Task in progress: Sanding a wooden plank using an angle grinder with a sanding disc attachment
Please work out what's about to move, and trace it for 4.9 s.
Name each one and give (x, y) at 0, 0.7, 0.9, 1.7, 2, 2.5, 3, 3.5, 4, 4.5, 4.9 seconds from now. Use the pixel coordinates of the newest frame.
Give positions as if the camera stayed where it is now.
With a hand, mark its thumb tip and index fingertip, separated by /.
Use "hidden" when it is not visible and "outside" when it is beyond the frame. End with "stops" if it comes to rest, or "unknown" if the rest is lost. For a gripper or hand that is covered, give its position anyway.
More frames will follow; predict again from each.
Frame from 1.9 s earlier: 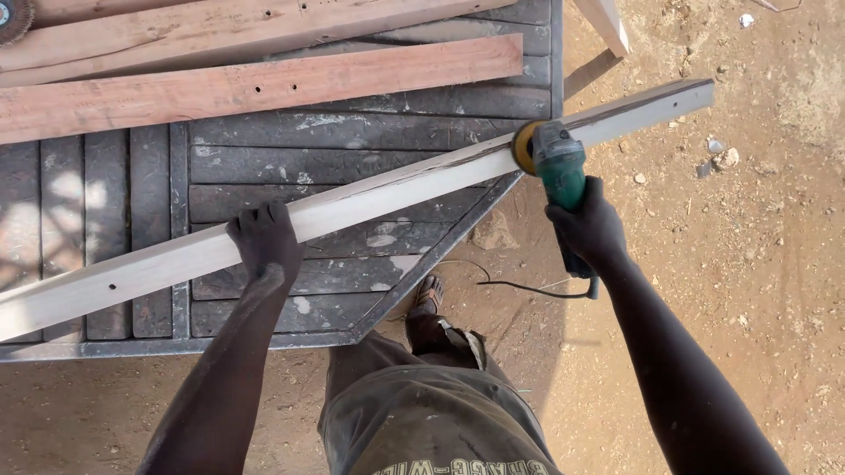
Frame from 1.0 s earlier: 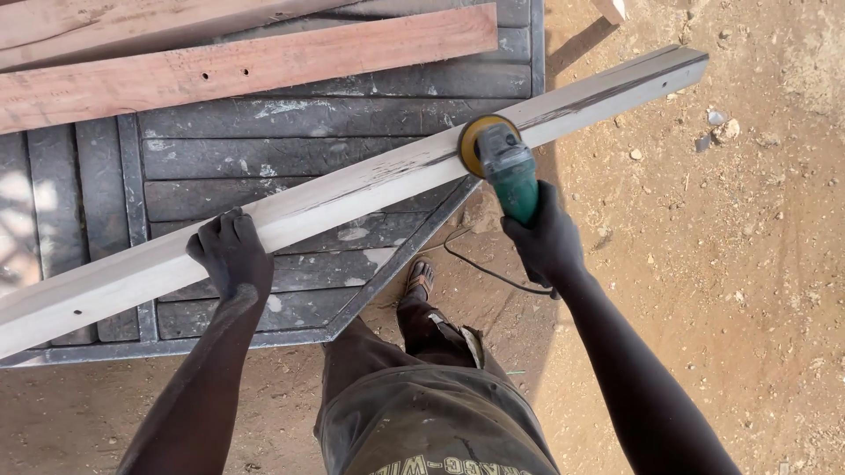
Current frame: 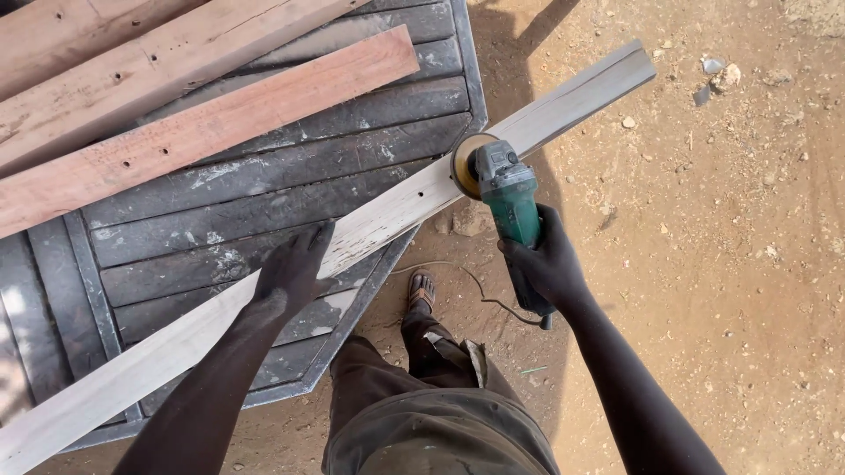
green angle grinder with sanding disc: (514, 211) (541, 222) (532, 209) (559, 119) (673, 36) (602, 89) (701, 29) (482, 134) (647, 54) (469, 120) (446, 134)
long pale wooden plank: (343, 245) (327, 211) (321, 231) (328, 250) (322, 255) (315, 253) (318, 255) (324, 251) (333, 246) (308, 235) (290, 245)
left hand: (330, 285)/(333, 225) (313, 226)/(294, 213) (372, 218)/(349, 183) (375, 216)/(358, 179) (373, 223)/(357, 179) (362, 209)/(356, 176) (371, 222)/(357, 177) (376, 219)/(361, 183) (375, 215)/(362, 184) (370, 215)/(348, 179) (214, 308)/(167, 282)
right hand: (495, 243)/(523, 214) (519, 252)/(549, 223) (512, 238)/(541, 213) (544, 149)/(578, 125) (650, 58)/(688, 52) (596, 121)/(623, 86) (687, 41)/(694, 52) (496, 174)/(509, 133) (625, 77)/(668, 63) (462, 152)/(498, 118) (433, 167)/(473, 139)

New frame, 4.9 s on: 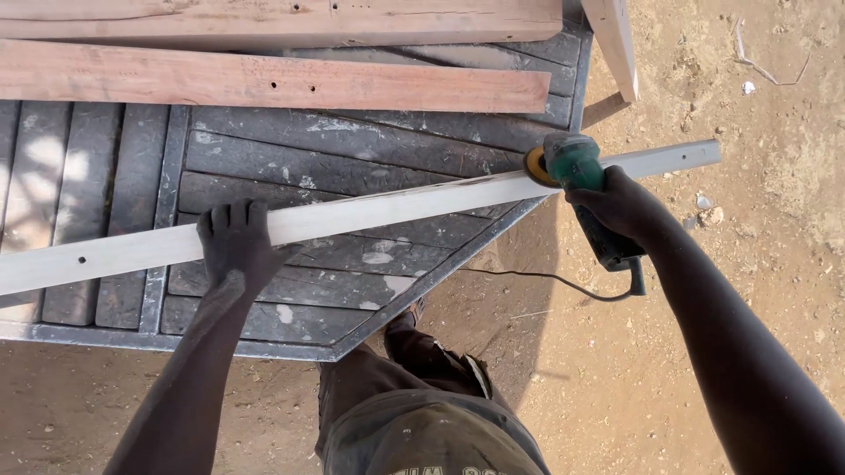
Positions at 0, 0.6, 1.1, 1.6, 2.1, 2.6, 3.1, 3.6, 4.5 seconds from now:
green angle grinder with sanding disc: (582, 178) (386, 223) (666, 231) (573, 284) (581, 307) (510, 256) (141, 230) outside outside
long pale wooden plank: (323, 219) (323, 215) (328, 211) (295, 195) (313, 184) (316, 210) (266, 215) stops
left hand: (291, 250)/(263, 209) (263, 256)/(235, 218) (268, 253)/(245, 216) (290, 228)/(262, 177) (377, 201)/(370, 156) (427, 272)/(395, 245) (208, 273)/(263, 270) outside outside
right hand: (568, 200)/(596, 190) (390, 260)/(411, 218) (643, 240)/(660, 245) (564, 299)/(565, 298) (576, 327)/(576, 320) (511, 275)/(507, 273) (115, 266)/(142, 252) outside outside

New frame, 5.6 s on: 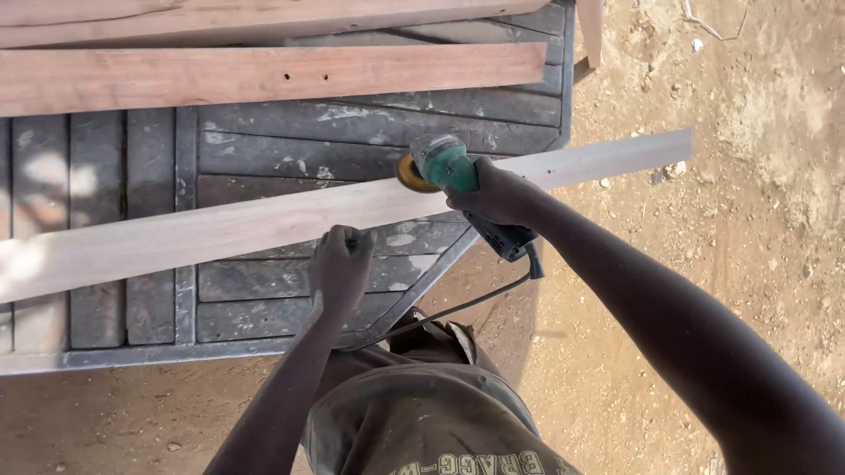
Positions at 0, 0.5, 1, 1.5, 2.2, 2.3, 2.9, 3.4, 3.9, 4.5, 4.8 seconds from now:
green angle grinder with sanding disc: (456, 174) (621, 148) (738, 122) (750, 122) (617, 157) (575, 161) (144, 260) outside outside (257, 203) (447, 242)
long pale wooden plank: (297, 218) (344, 215) (351, 229) (352, 227) (310, 216) (300, 214) (216, 251) (216, 251) (216, 251) (220, 230) (285, 225)
left hand: (371, 234)/(358, 241) (436, 210)/(428, 172) (433, 231)/(425, 171) (429, 233)/(422, 176) (391, 218)/(360, 173) (367, 226)/(334, 209) (150, 304)/(258, 285) outside outside (193, 251)/(170, 226) (326, 211)/(335, 185)
right hand: (443, 205)/(469, 181) (609, 169)/(636, 159) (717, 136)/(757, 129) (735, 129)/(755, 142) (602, 174)/(610, 181) (559, 181)/(567, 187) (121, 273)/(187, 241) outside outside (232, 245)/(265, 207) (422, 269)/(440, 249)

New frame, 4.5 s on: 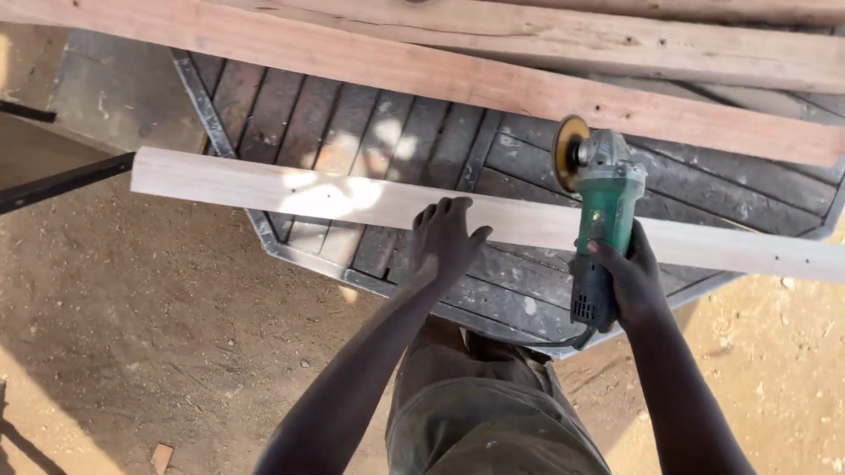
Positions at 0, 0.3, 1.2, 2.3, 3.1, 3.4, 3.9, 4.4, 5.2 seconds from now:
green angle grinder with sanding disc: (603, 218) (740, 304) (794, 308) (656, 262) (212, 212) (162, 203) (313, 216) (583, 246) outside
long pale wooden plank: (508, 220) (532, 229) (563, 195) (530, 239) (530, 239) (530, 239) (530, 239) (495, 240) (606, 249)
left hand: (485, 230)/(470, 204) (573, 229)/(590, 209) (574, 218)/(591, 179) (344, 262)/(342, 252) (279, 304)/(282, 286) (261, 297)/(263, 278) (278, 282)/(294, 264) (386, 217)/(383, 206) (652, 224)/(627, 229)
right hand: (576, 246)/(596, 221) (711, 321)/(720, 307) (776, 331)/(773, 317) (647, 279)/(652, 277) (200, 229)/(229, 213) (152, 215)/(175, 208) (301, 236)/(321, 221) (564, 276)/(591, 247) outside

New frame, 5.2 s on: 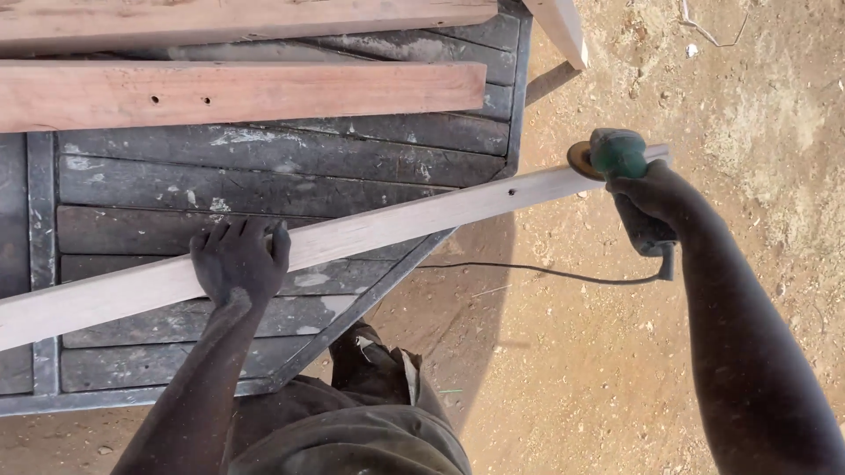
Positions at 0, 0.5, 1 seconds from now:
green angle grinder with sanding disc: (626, 169) (723, 163) (673, 151)
right hand: (611, 188)/(633, 180) (698, 176)/(744, 173) (662, 158)/(682, 173)

